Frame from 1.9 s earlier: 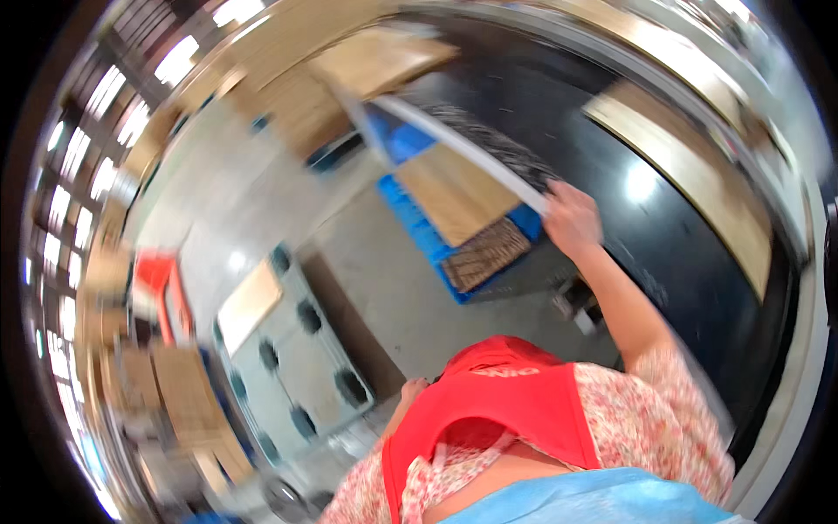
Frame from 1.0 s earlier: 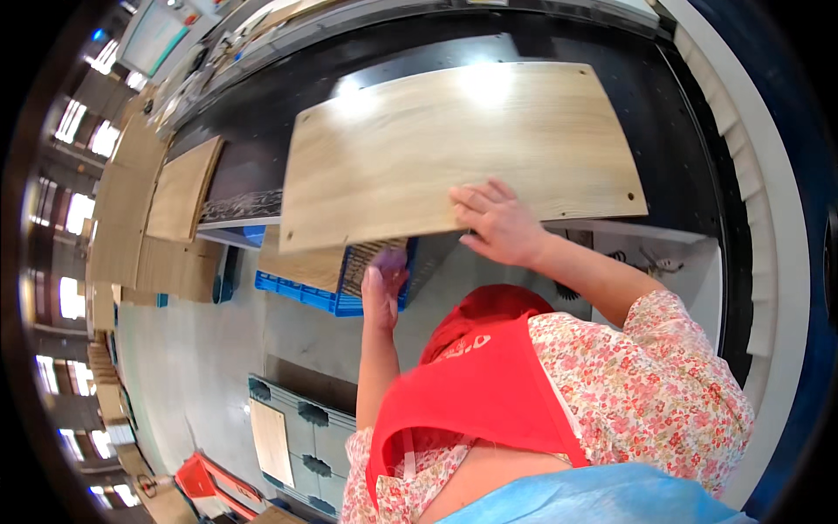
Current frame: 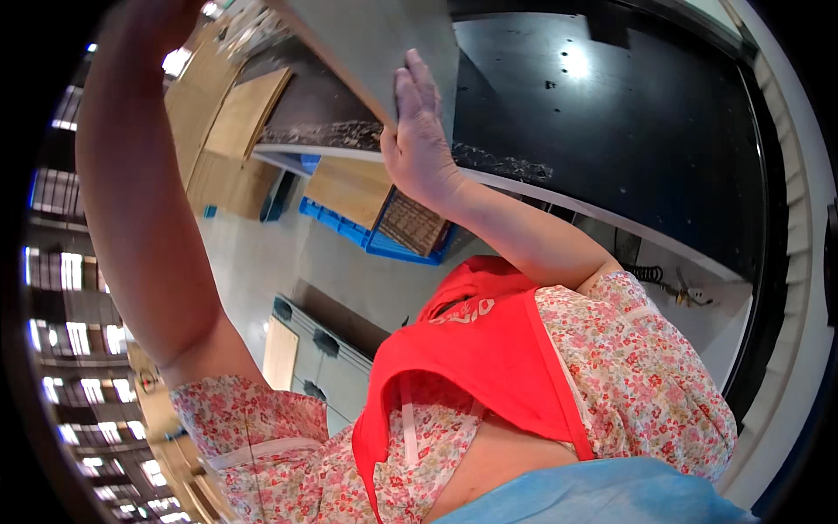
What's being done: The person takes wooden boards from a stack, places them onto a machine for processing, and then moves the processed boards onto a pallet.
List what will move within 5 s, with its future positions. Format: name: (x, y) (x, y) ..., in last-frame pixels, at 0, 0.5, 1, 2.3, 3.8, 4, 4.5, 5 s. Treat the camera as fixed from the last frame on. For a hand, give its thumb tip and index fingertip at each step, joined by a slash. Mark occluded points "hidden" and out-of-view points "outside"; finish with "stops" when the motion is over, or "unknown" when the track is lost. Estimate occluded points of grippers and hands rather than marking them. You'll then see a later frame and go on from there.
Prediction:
light wooden board with drilled holes: (380, 46) (344, 105) (255, 282) (259, 338) (275, 359) (275, 359) (275, 359) hidden
left hand: outside (138, 58)/(158, 50) (196, 338)/(195, 319) (274, 372)/(275, 365) (300, 396)/(307, 400) (289, 381)/(294, 384) (257, 284)/(261, 283) (239, 190)/(249, 189)
right hand: (384, 132)/(390, 80) (429, 188)/(427, 161) (449, 178)/(450, 174) (252, 279)/(256, 279) (303, 317)/(307, 315) (306, 293)/(311, 287) (252, 200)/(247, 191) (263, 148)/(271, 139)

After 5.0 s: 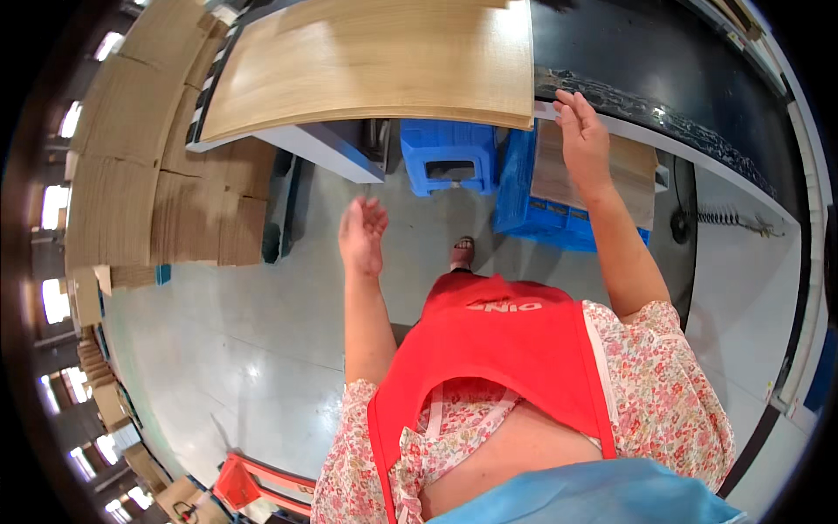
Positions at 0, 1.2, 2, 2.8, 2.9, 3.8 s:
light wooden board: (380, 63) (331, 64) (814, 218) (818, 236) (822, 236) hidden
left hand: (352, 205)/(364, 199) (355, 127)/(369, 122) unknown
right hand: (561, 106)/(559, 91) (551, 181)/(550, 172) unknown

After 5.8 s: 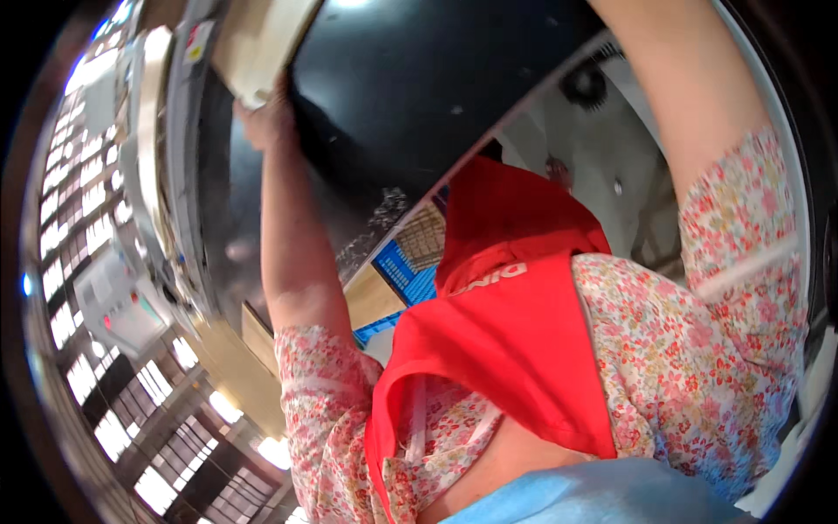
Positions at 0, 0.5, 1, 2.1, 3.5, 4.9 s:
light wooden board: (262, 39) outside (244, 91) stops
light wooden board: (259, 341) (259, 341) (259, 341) (273, 345) (231, 309) (286, 363)
left hand: (284, 74)/(244, 95) (286, 66)/(248, 96) (356, 231)/(339, 223) (420, 390)/(421, 387) (356, 360)/(355, 356) (293, 383)/(289, 373)
right hand: outside outside outside (300, 349)/(293, 349) (196, 326)/(188, 315) (301, 363)/(297, 363)

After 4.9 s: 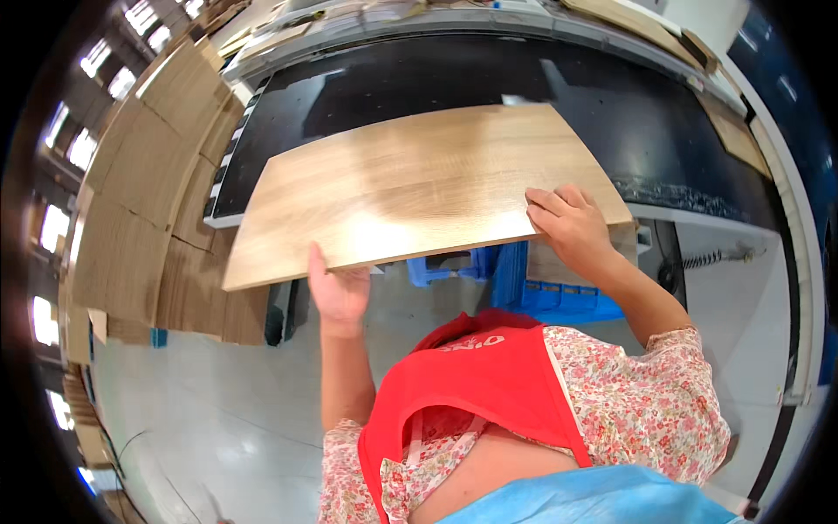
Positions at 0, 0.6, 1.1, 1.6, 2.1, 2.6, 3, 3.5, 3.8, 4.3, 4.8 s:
light wooden board: (426, 190) (429, 164) (371, 186) (391, 152) stops
light wooden board: hidden hidden hidden (69, 218) (81, 188) (76, 203) (70, 236) (132, 206) (169, 200) (154, 210) (126, 210)
left hand: (312, 243)/(336, 216) (379, 212)/(408, 214) (309, 304)/(318, 298) (223, 394)/(228, 390) (195, 370)/(199, 369) (181, 318)/(186, 314) (73, 231)/(88, 207) (131, 226)/(137, 210) (154, 235)/(160, 224) (172, 237)/(174, 225) (150, 225)/(149, 212)
right hand: (547, 222)/(539, 211) (551, 227)/(547, 200) (386, 175)/(353, 139) (121, 230)/(114, 207) (87, 181)/(93, 166) (97, 177)/(98, 165) (112, 214)/(106, 215) (228, 257)/(223, 253) (251, 261)/(245, 255) (264, 276)/(262, 247) (266, 273)/(250, 243)

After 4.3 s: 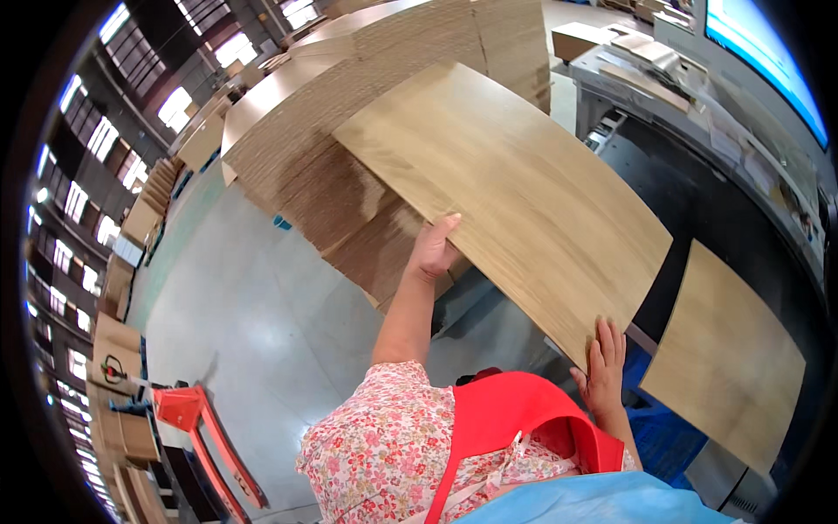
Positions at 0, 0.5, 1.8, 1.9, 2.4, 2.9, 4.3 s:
light wooden board: (517, 196) (498, 159) (715, 362) (714, 361) (730, 372) (733, 335) (737, 336)
left hand: (455, 217)/(460, 199) (459, 189)/(456, 164) (608, 380)/(645, 369) (607, 380)/(638, 374) (636, 393)/(653, 392) (645, 378)/(667, 371) (514, 128)/(500, 70)
right hand: (569, 369)/(593, 342) (567, 363)/(589, 332) (717, 458)/(710, 456) (710, 457)/(702, 457) (728, 443)/(732, 457) (738, 406)/(743, 408) (518, 77)/(503, 44)

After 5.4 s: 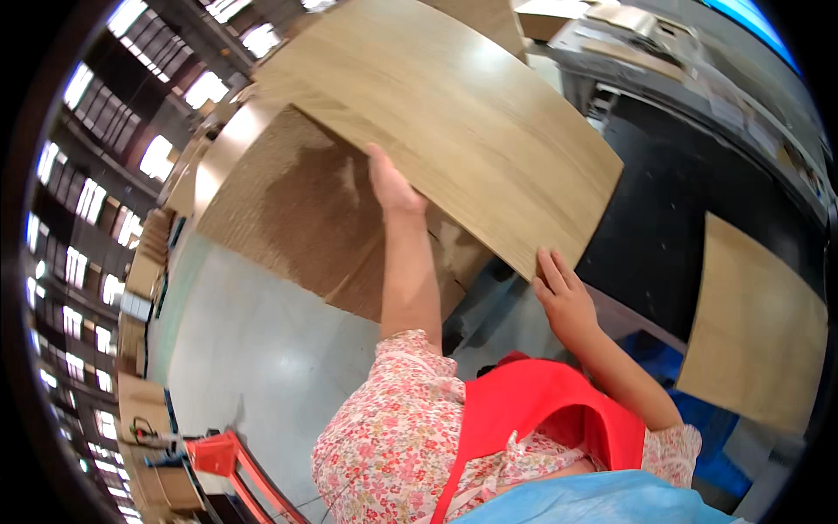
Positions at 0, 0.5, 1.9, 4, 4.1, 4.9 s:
light wooden board: (452, 118) (453, 124) (550, 96) (742, 330) (739, 330) (694, 282)
left hand: (371, 145)/(391, 127) (353, 162)/(390, 130) (523, 122)/(499, 76) (630, 363)/(659, 347) (623, 360)/(652, 344) (550, 223)/(562, 164)
right hand: (545, 297)/(538, 281) (548, 295)/(539, 280) (565, 254)/(586, 196) (746, 385)/(747, 391) (744, 384)/(746, 389) (704, 373)/(702, 371)

